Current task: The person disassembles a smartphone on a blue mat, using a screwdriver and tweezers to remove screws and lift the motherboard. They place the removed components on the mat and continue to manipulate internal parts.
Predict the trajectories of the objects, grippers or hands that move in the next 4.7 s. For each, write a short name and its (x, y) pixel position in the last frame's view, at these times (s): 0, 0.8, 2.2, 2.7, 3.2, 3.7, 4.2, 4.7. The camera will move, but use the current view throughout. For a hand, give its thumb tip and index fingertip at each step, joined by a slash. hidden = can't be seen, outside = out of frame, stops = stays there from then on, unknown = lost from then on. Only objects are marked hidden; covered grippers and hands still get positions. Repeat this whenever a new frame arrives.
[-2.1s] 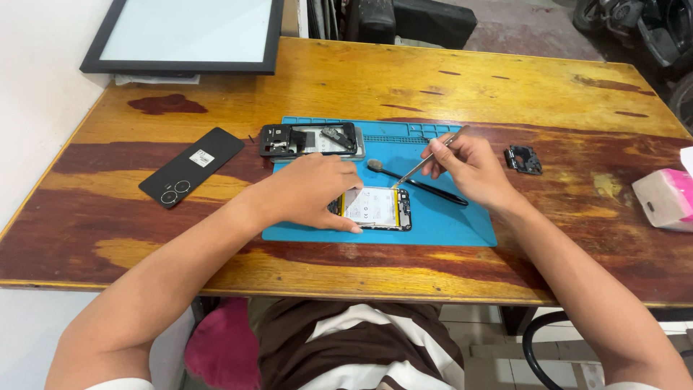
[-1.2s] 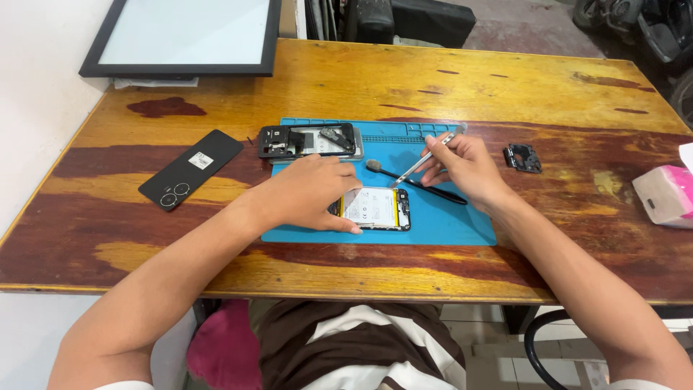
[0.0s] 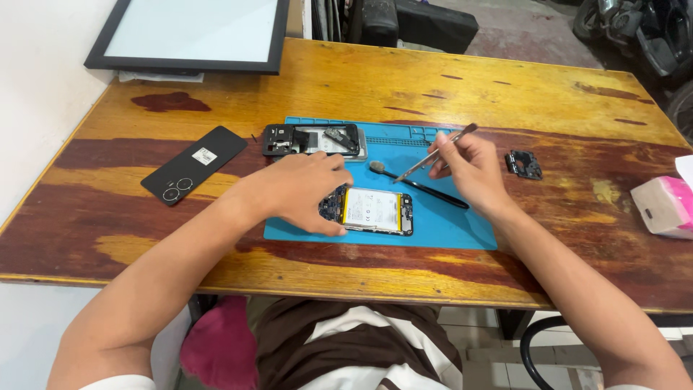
opened phone body with battery: (366, 209) (367, 210) (391, 198) (396, 195) (398, 206) (363, 209) (348, 206) (349, 206)
flat metal pry tool: (435, 153) (436, 143) (400, 191) (410, 187) (426, 211) (416, 198) (415, 204) (414, 206)
phone motherboard: (330, 206) (358, 250) (402, 223) (405, 218) (429, 220) (398, 212) (381, 204) (382, 205)
left hand: (342, 235)/(346, 182) (379, 238)/(349, 175) (396, 258)/(360, 182) (354, 177)/(351, 137) (353, 226)/(365, 156) (353, 235)/(360, 187) (341, 234)/(346, 183) (344, 230)/(355, 186)
right hand: (434, 128)/(423, 145) (437, 135)/(421, 140) (415, 202)/(401, 190) (387, 235)/(416, 194) (422, 248)/(411, 188) (405, 220)/(400, 193) (406, 212)/(412, 204) (404, 213)/(411, 207)

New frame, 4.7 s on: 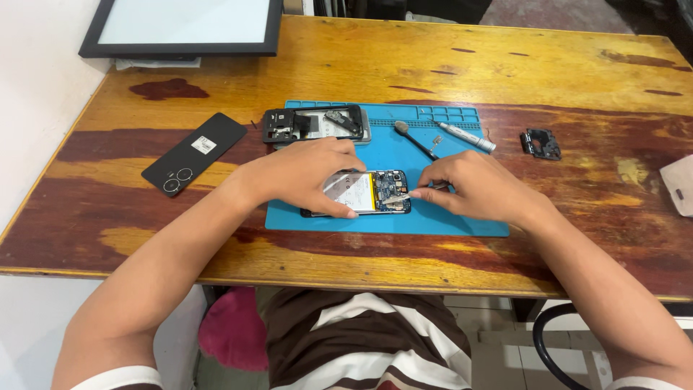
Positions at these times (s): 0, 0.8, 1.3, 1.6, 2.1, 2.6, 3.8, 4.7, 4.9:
flat metal pry tool: (426, 192) (426, 193) (420, 194) (420, 194) (420, 192) (420, 185) (421, 183) (446, 140) (453, 137)
left hand: (350, 218)/(362, 170) (368, 226)/(380, 190) (369, 226)/(378, 196) (370, 227)/(379, 197) (370, 226)/(376, 199) (370, 223)/(382, 193) (373, 219)/(376, 184) (373, 224)/(379, 190) (374, 223)/(381, 189)
right hand: (415, 199)/(422, 193) (415, 202)/(420, 195) (415, 198)/(418, 197) (416, 199)/(422, 197) (415, 197)/(422, 194) (416, 192)/(424, 187) (419, 187)/(428, 186) (441, 163)/(437, 146) (440, 142)/(457, 155)

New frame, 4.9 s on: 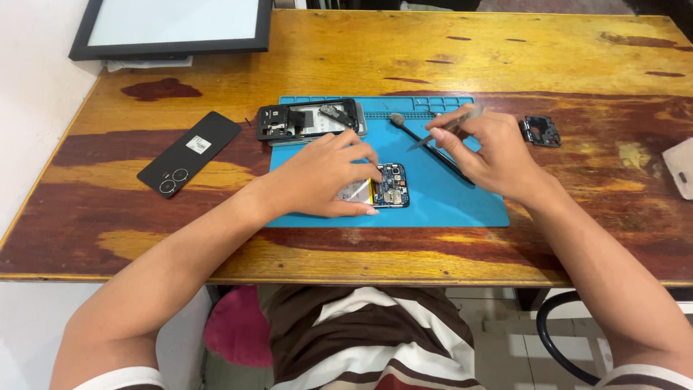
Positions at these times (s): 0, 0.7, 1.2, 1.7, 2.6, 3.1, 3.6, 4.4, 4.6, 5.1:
opened phone body with battery: (358, 191) (360, 193) (360, 193) (360, 192) (358, 194) (358, 194) (359, 195) (356, 185) (354, 187) (338, 186)
flat metal pry tool: (445, 128) (435, 142) (429, 152) (424, 151) (441, 125) (441, 124) (438, 137) (414, 142) (421, 135) (423, 148)
phone motherboard: (391, 185) (392, 185) (392, 185) (393, 185) (391, 184) (390, 184) (393, 183) (391, 183) (383, 174) (352, 157)
left hand: (370, 216)/(376, 182) (370, 218)/(376, 191) (371, 218)/(376, 192) (372, 218)/(377, 192) (370, 220)/(375, 193) (368, 219)/(375, 192) (373, 219)/(386, 191) (361, 210)/(360, 156) (365, 208)/(347, 155) (364, 191)/(324, 139)
right hand: (432, 133)/(450, 145) (426, 147)/(424, 153) (422, 162)/(424, 157) (416, 160)/(417, 156) (432, 107)/(420, 129) (433, 106)/(423, 128) (431, 126)/(423, 146) (421, 163)/(409, 170) (430, 154)/(414, 138) (432, 152)/(429, 158)

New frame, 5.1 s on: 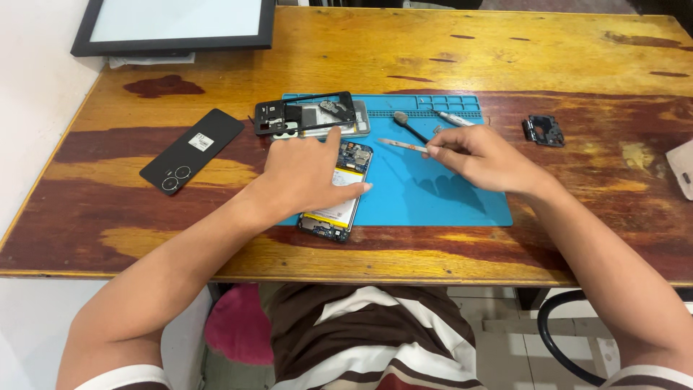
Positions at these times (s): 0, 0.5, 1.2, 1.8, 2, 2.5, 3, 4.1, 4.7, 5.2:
opened phone body with battery: (339, 186) (340, 187) (340, 185) (341, 185) (340, 185) (341, 185) (342, 188) (346, 193) stops
flat metal pry tool: (422, 149) (422, 160) (421, 159) (416, 158) (415, 160) (415, 162) (415, 159) (420, 160) (422, 168) (425, 167)
phone motherboard: (353, 157) (356, 158) (355, 158) (357, 159) (356, 159) (356, 158) (358, 159) (363, 161) (369, 164) (370, 163)
left hand: (364, 191)/(326, 140) (367, 194)/(329, 148) (367, 194)/(338, 140) (366, 193)/(356, 143) (367, 194)/(356, 143) (367, 193)/(355, 143) (370, 211)/(355, 144) (366, 232)/(354, 133) (368, 231)/(356, 130) (367, 229)/(356, 141)
right hand: (431, 153)/(428, 159) (435, 160)/(428, 170) (430, 154)/(420, 168) (426, 157)/(416, 166) (422, 160)/(413, 169) (423, 162)/(420, 171) (421, 159)/(421, 169) (424, 161)/(431, 171) (425, 168)/(433, 181) (429, 168)/(434, 178)

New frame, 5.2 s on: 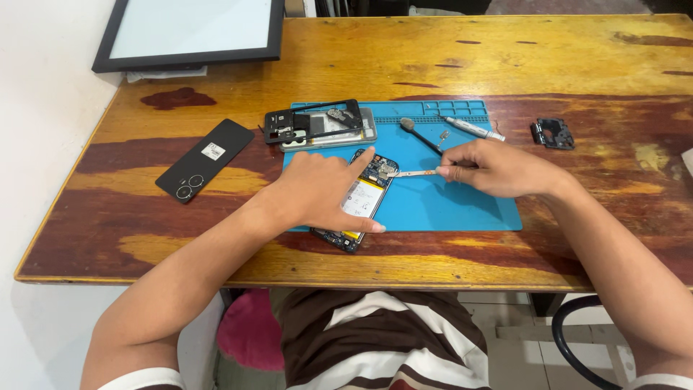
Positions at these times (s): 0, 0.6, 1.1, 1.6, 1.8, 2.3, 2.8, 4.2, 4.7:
opened phone body with battery: (360, 200) (361, 200) (369, 198) (377, 197) stops
flat metal pry tool: (434, 172) (412, 161) (411, 173) (417, 154) (430, 127) (460, 124) (452, 134) (457, 145) (455, 148)
phone motherboard: (379, 170) (380, 172) (395, 175) (408, 179) stops
left hand: (377, 235)/(365, 148) (376, 236)/(366, 155) (378, 235)/(381, 155) (375, 222)/(400, 183) (386, 226)/(406, 195) (387, 228)/(408, 208) (388, 232)/(403, 218) (387, 222)/(396, 179) (387, 222)/(397, 180)
right hand: (439, 174)/(444, 184) (416, 178)/(414, 161) (419, 185)/(413, 175) (424, 168)/(427, 169) (442, 143)/(439, 136) (463, 127)/(463, 121) (457, 137)/(455, 128) (448, 138)/(454, 144) (447, 141)/(455, 142)

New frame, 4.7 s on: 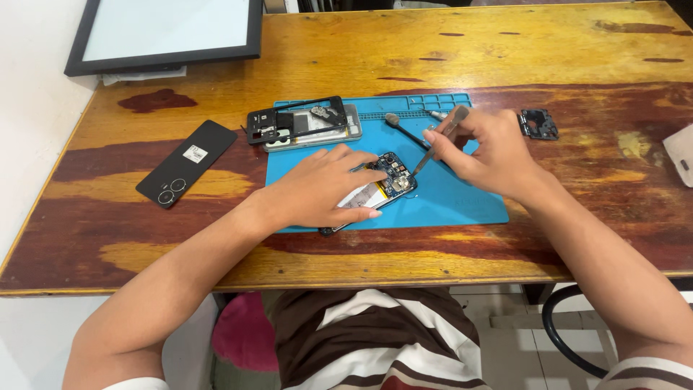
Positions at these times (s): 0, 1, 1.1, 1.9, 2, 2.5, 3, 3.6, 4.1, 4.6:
flat metal pry tool: (439, 143) (443, 129) (443, 130) (440, 130) (440, 129) (438, 131) (471, 113) (446, 138) hidden hidden
black cleaning brush: (427, 148) (427, 148) (427, 148) (427, 148) (427, 148) (427, 148) (427, 148) (430, 148) (414, 120) (402, 145)
phone motherboard: (395, 175) (396, 176) (396, 176) (390, 172) (390, 171) (388, 167) (364, 146) (341, 129) (346, 132) (340, 140)
left hand: (374, 220)/(382, 178) (374, 220)/(383, 179) (374, 221)/(383, 178) (397, 213)/(383, 134) (400, 206)/(383, 135) (403, 193)/(385, 137) (354, 138)/(383, 133) (314, 100)/(371, 126) (330, 104)/(372, 124) (361, 137)/(366, 137)
right hand: (430, 137)/(438, 137) (439, 105)/(434, 129) (437, 104)/(431, 129) (435, 112)/(427, 134) (435, 114)/(426, 135) (433, 119)/(425, 138) (475, 78)/(450, 112) (437, 161)/(447, 151) (433, 127)/(445, 132) (416, 160)/(424, 149)

